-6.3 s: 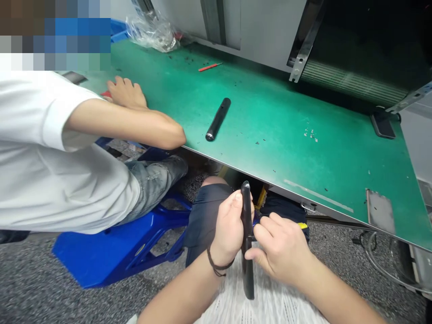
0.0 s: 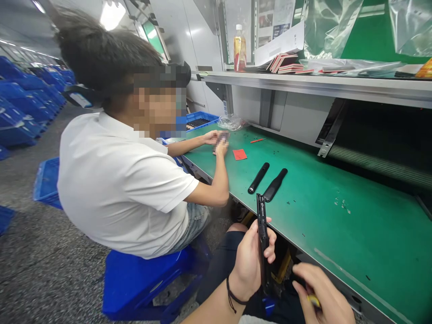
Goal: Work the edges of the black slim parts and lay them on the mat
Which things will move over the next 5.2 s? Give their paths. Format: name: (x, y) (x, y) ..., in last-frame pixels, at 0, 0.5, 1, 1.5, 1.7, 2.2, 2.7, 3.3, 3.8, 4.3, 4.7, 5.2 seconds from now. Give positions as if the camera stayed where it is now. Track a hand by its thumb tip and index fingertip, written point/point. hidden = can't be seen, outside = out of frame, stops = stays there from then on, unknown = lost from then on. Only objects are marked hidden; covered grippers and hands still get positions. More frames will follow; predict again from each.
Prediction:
black slim plastic part: (263, 245) (277, 277) (283, 289) (283, 276) (281, 268) (281, 264) (272, 245) (263, 238) (275, 258) (285, 304) (289, 307) (291, 295)
yellow-handled trimming knife: (312, 298) (323, 247) (373, 252) (349, 271) (338, 275) (339, 284) (327, 297) (285, 271) (314, 312) (332, 306) (346, 301) (346, 288)
left hand: (260, 222)/(271, 222) (278, 251)/(284, 235) (284, 265)/(293, 246) (285, 251)/(289, 235) (282, 242)/(285, 228) (284, 238)/(286, 225) (272, 223)/(273, 213) (262, 218)/(260, 211) (263, 237)/(245, 216) (283, 278)/(280, 295) (286, 281)/(283, 298) (294, 273)/(294, 301)
right hand: (299, 286)/(294, 275) (311, 256)/(315, 247) (305, 254)/(322, 252) (288, 276)/(303, 271) (279, 288)/(294, 280) (280, 288)/(292, 286) outside/(284, 311) (311, 295)/(286, 257) (288, 305)/(291, 306) outside/(297, 310) outside (309, 304)/(309, 310)

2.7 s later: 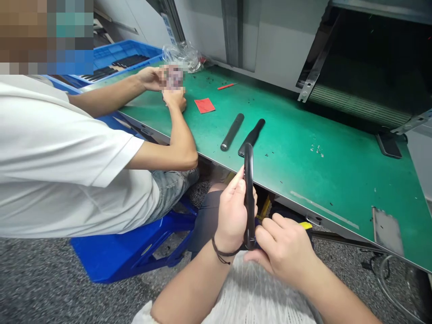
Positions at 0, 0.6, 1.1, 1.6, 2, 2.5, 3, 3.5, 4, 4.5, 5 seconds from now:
black slim plastic part: (249, 196) (241, 191) (253, 207) (264, 242) (268, 244) (270, 233) (278, 231) (267, 249) (274, 236) (270, 246) (267, 250)
yellow-handled trimming knife: (302, 228) (264, 214) (290, 242) (306, 234) (318, 227) (319, 218) (324, 220) (329, 222) (333, 223) (337, 225) (331, 223)
left hand: (248, 175)/(250, 165) (237, 172)/(235, 166) (239, 191)/(216, 173) (262, 223)/(259, 236) (265, 224)/(262, 237) (273, 216)/(272, 236) (278, 228)/(273, 243) (272, 217)/(279, 235) (275, 232)/(268, 245) (274, 221)/(277, 239) (273, 208)/(278, 227)
right hand: (242, 263)/(264, 245) (287, 226)/(265, 203) (266, 242)/(270, 242) (277, 257)/(275, 243) (265, 266)/(282, 254) (286, 238)/(286, 241) (280, 239)/(289, 231) (279, 236)/(283, 227) (283, 250)/(288, 238) (276, 238)/(287, 231) (275, 233)/(285, 226)

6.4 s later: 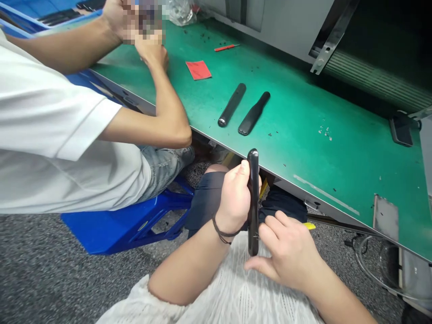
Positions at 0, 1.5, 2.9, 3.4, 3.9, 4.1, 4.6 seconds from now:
black slim plastic part: (253, 202) (251, 193) (257, 215) (267, 221) (266, 219) (265, 217) (251, 234)
yellow-handled trimming knife: (306, 227) (285, 225) (325, 224) (290, 214) (337, 209) (339, 211) (301, 201)
left hand: (248, 153)/(257, 178) (232, 167)/(226, 164) (259, 198)/(250, 219) (278, 222)/(256, 229) (278, 217)/(257, 230) (278, 215)/(259, 232) (274, 202)/(262, 229)
right hand: (243, 261)/(266, 244) (267, 222)/(266, 217) (267, 233)/(279, 231) (285, 246)/(288, 221) (279, 228)/(293, 225) (277, 222)/(291, 220) (295, 205)/(297, 187)

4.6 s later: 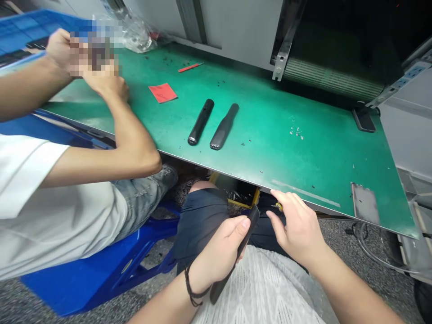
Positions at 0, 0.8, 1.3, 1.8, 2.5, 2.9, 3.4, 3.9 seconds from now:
black slim plastic part: (236, 253) (234, 129) (221, 118) stops
black slim plastic part: hidden hidden (384, 37) (388, 107) (249, 227) (211, 223) (206, 208) (219, 219)
yellow-handled trimming knife: (278, 207) (360, 176) (401, 149) outside (268, 237) (264, 249) (253, 250) (270, 200)
left hand: (250, 215)/(244, 246) (248, 125)/(246, 124) (241, 102)/(238, 100) (291, 137)/(311, 127) (240, 212)/(258, 200) (202, 186)/(223, 179) (189, 176)/(206, 168) (223, 197)/(228, 178)
right hand: (274, 212)/(272, 194) (315, 165)/(313, 159) (362, 67)/(370, 68) (429, 101)/(420, 98) (249, 238)/(239, 238) (252, 230)/(244, 222) (229, 263)/(227, 268) (267, 204)/(259, 197)

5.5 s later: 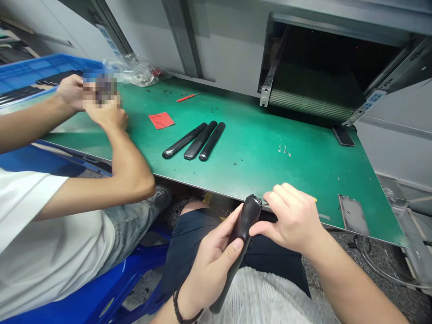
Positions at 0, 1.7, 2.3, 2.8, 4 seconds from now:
black slim plastic part: (237, 252) (243, 252) (235, 246) (223, 232) (205, 228)
yellow-handled trimming knife: (311, 200) (298, 217) (283, 231) (276, 245) (248, 231)
left hand: (242, 238)/(243, 207) (248, 221)/(252, 200) (234, 210)/(246, 196) (221, 203)/(230, 193) (193, 207)/(196, 211)
right hand: (248, 228)/(267, 212) (247, 240)/(261, 232) (231, 274)/(248, 257) (221, 312)/(244, 281) (250, 238)/(241, 215)

